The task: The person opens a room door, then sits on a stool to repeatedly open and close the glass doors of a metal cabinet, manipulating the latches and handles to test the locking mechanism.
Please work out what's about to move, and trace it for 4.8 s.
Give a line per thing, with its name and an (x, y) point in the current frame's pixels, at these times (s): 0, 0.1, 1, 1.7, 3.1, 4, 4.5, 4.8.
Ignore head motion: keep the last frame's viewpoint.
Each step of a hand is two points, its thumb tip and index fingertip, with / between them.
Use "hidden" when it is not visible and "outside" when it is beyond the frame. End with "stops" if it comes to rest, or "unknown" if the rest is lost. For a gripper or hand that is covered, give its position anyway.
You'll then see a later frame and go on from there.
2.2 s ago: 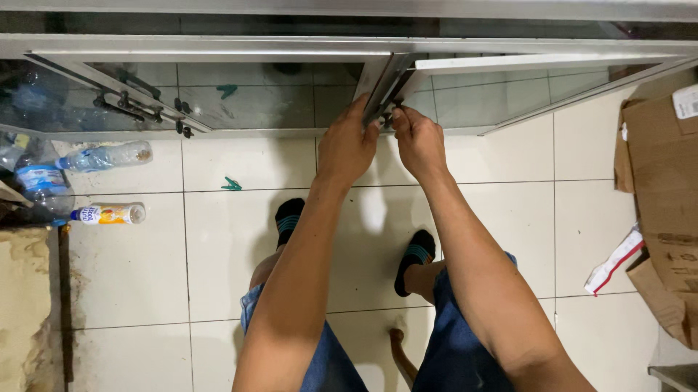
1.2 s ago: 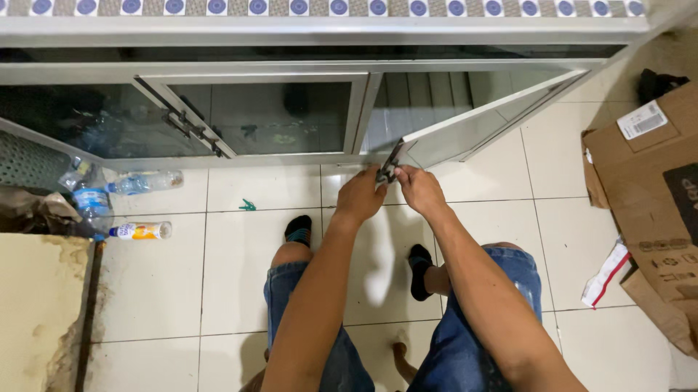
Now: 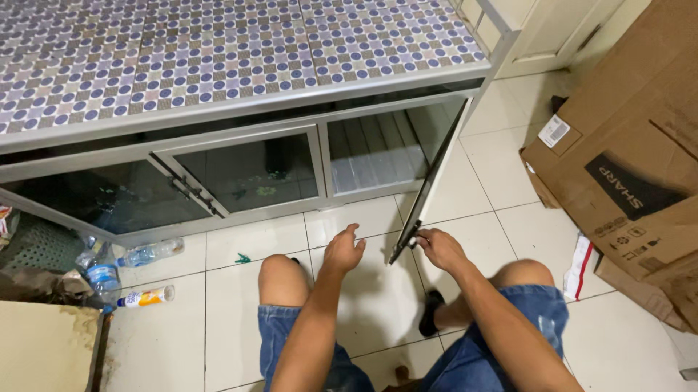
aluminium-framed glass cabinet door: (433, 180) (439, 183) (470, 187) (488, 185) (495, 180) (504, 179) (517, 173) (513, 169)
left hand: (363, 240)/(356, 224) (361, 241)/(354, 225) (384, 251)/(380, 232) (385, 252)/(382, 233) (397, 256)/(396, 238) (413, 254)/(413, 236) (422, 249)/(421, 232) (426, 248)/(425, 231)
right hand: (418, 238)/(416, 234) (430, 243)/(428, 238) (496, 253)/(491, 256) (516, 250)/(523, 253) (548, 225)/(560, 229) (557, 219)/(587, 217) (554, 206)/(595, 205) (554, 201)/(595, 198)

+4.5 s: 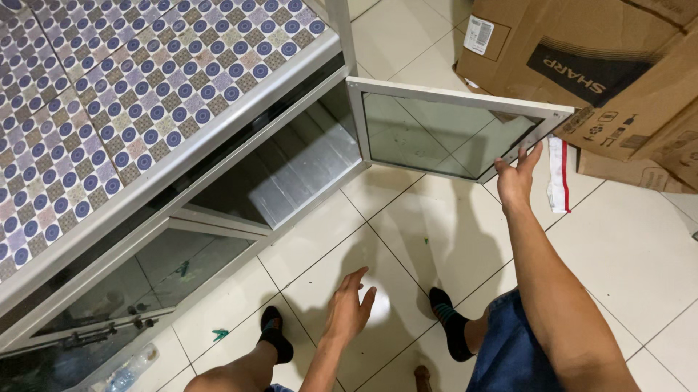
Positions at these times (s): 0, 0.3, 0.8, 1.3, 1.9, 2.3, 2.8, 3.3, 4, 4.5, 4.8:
aluminium-framed glass cabinet door: (445, 135) (439, 133) (438, 132) (444, 134) (426, 152) (408, 174) (394, 195) (376, 193) (343, 190) (324, 180) (311, 175)
left hand: (372, 290)/(365, 267) (376, 288)/(368, 265) (380, 285)/(373, 262) (378, 284)/(371, 262) (392, 303)/(387, 276) (388, 323)/(381, 294) (378, 326)/(369, 298) (365, 323)/(355, 295) (336, 321)/(323, 299) (310, 313)/(293, 297) (269, 299)/(253, 287)
right hand: (499, 162)/(542, 141) (496, 157)/(540, 133) (510, 154)/(536, 127) (521, 159)/(545, 132) (517, 199)/(519, 185) (485, 236)/(479, 228) (447, 261)/(449, 248) (411, 263)/(414, 257) (348, 282)/(353, 277) (300, 271)/(308, 266) (273, 259)/(284, 260)

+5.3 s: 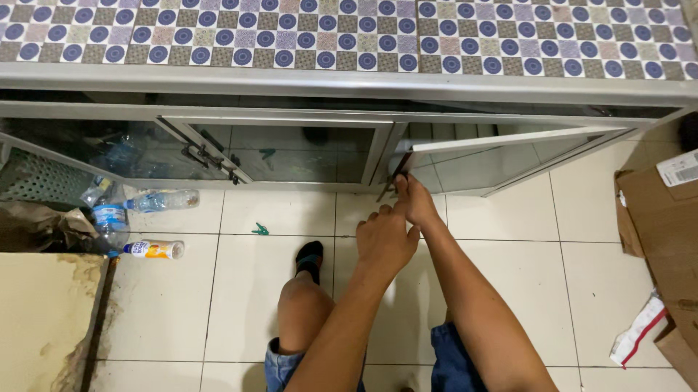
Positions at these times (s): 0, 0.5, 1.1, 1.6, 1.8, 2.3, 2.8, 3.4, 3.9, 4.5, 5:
aluminium-framed glass cabinet door: (502, 161) (495, 151) (508, 147) (510, 144) (517, 146) (513, 143) (479, 145) stops
left hand: (414, 231)/(400, 204) (414, 227)/(397, 212) (409, 229)/(391, 214) (406, 228)/(389, 212) (403, 230)/(385, 212) (399, 232)/(382, 216) (388, 245)/(369, 228) (383, 309)/(369, 282) (346, 342)/(328, 317) (314, 366)/(296, 343) (302, 367)/(284, 344)
right hand: (397, 187)/(398, 185) (396, 148)/(396, 160) (401, 148)/(410, 154) (399, 157)/(412, 157) (401, 162)/(413, 163) (398, 166)/(411, 169) (408, 178)/(420, 177) (387, 277)/(393, 268) (396, 305)/(403, 278) (380, 353)/(381, 308) (335, 366)/(337, 316)

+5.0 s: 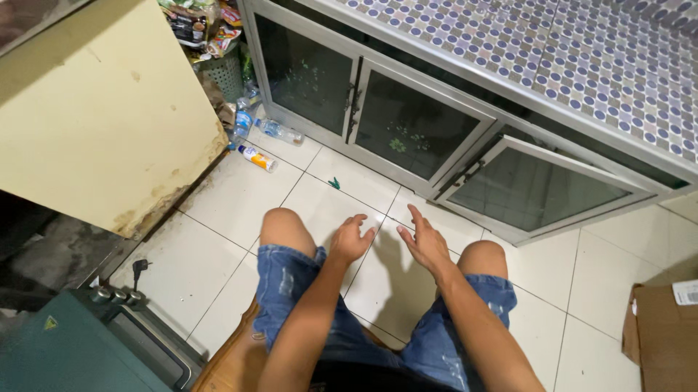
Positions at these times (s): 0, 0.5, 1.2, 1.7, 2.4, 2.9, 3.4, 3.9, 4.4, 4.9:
left hand: (375, 229)/(366, 216) (389, 230)/(377, 208) (367, 224)/(349, 200) (333, 212)/(317, 183) (341, 179)/(327, 153) (338, 171)/(332, 152) (364, 160)/(360, 145) (363, 152)/(362, 139) (353, 143)/(349, 128) (359, 152)/(356, 138)
right hand: (401, 230)/(412, 207) (393, 224)/(406, 202) (363, 198)/(373, 177) (336, 190)/(350, 171) (341, 157)/(354, 138) (347, 164)/(356, 152) (369, 167)/(381, 158) (372, 196)/(380, 191) (356, 139)/(362, 135) (366, 113)/(374, 115)

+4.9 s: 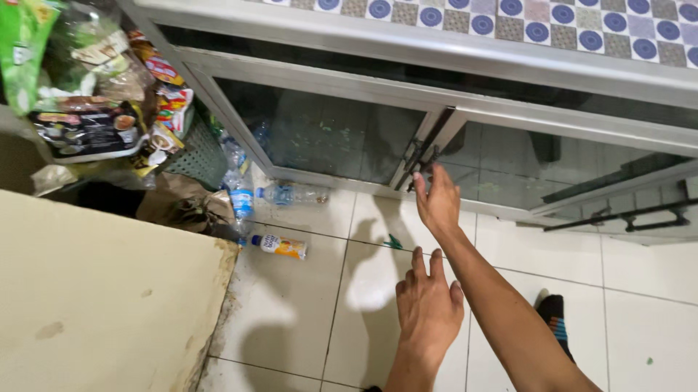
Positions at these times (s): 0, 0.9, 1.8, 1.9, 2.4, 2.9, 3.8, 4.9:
aluminium-framed glass cabinet door: (540, 167) (562, 193) (609, 255) (607, 270) (656, 326) (677, 339) outside outside
left hand: (457, 288)/(435, 253) (442, 299)/(418, 262) (439, 354)/(429, 332) (443, 371)/(436, 346) outside outside outside outside
right hand: (419, 176)/(430, 171) (428, 214)/(431, 206) (466, 321)/(468, 314) (470, 334)/(478, 329) outside/(539, 387) outside outside outside

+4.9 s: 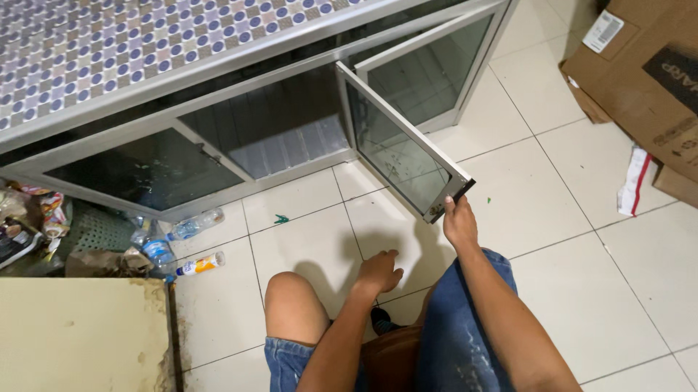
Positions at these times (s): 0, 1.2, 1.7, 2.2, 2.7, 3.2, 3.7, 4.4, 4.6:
aluminium-framed glass cabinet door: (398, 150) (404, 137) (409, 135) (408, 136) (411, 136) (412, 137) (403, 141) (390, 159) (383, 165)
left hand: (400, 271)/(394, 254) (415, 268)/(410, 252) (415, 269)/(409, 252) (422, 270)/(417, 253) (424, 262)/(419, 244) (412, 254)/(407, 237) (400, 252)/(395, 235) (377, 257)/(371, 239) (363, 262)/(355, 243)
right hand: (449, 197)/(456, 194) (460, 197)/(477, 179) (461, 193)/(481, 174) (465, 190)/(481, 175) (463, 187)/(482, 178) (470, 187)/(494, 171) (471, 188)/(473, 181) (440, 214)/(445, 216) (426, 224)/(429, 221)

